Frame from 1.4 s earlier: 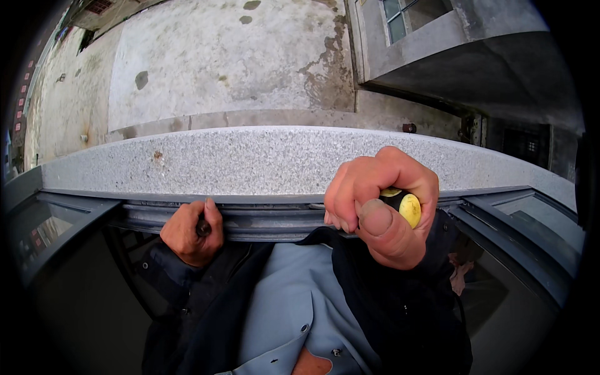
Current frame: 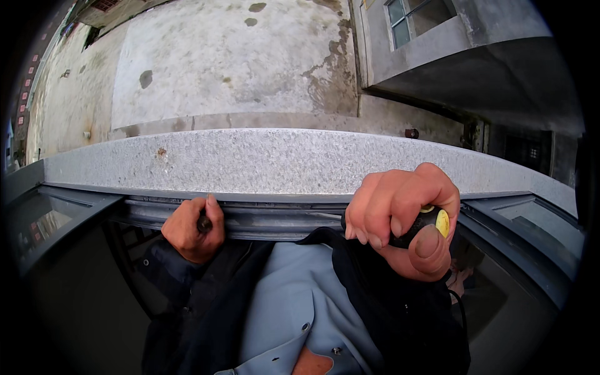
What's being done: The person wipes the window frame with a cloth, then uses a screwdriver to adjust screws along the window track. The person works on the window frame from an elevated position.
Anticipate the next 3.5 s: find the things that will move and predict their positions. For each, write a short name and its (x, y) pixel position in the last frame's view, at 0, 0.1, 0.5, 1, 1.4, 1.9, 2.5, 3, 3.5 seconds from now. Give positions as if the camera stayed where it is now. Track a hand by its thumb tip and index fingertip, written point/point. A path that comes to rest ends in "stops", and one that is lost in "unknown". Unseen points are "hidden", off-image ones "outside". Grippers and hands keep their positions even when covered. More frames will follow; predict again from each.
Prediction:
black and yellow screwdriver: (409, 229) (403, 230) (392, 222) (361, 210) (353, 206) (339, 205) (323, 202) (342, 192) (358, 212)
small dark brown-handled tool: (204, 224) (204, 225) (205, 225) (206, 224) (208, 225) (242, 237) (250, 236) (229, 240) (190, 222)
left hand: (211, 198)/(209, 207) (211, 199)/(209, 207) (211, 200)/(209, 205) (212, 199)/(210, 206) (215, 198)/(213, 204) (249, 220)/(247, 201) (260, 222)/(253, 200) (240, 219)/(227, 191) (196, 209)/(184, 193)
right hand: (395, 243)/(389, 227) (402, 245)/(392, 227) (420, 225)/(394, 213) (378, 220)/(398, 191) (368, 200)/(383, 184) (356, 197)/(367, 186) (343, 194)/(347, 182) (380, 198)/(376, 178) (381, 217)/(389, 199)

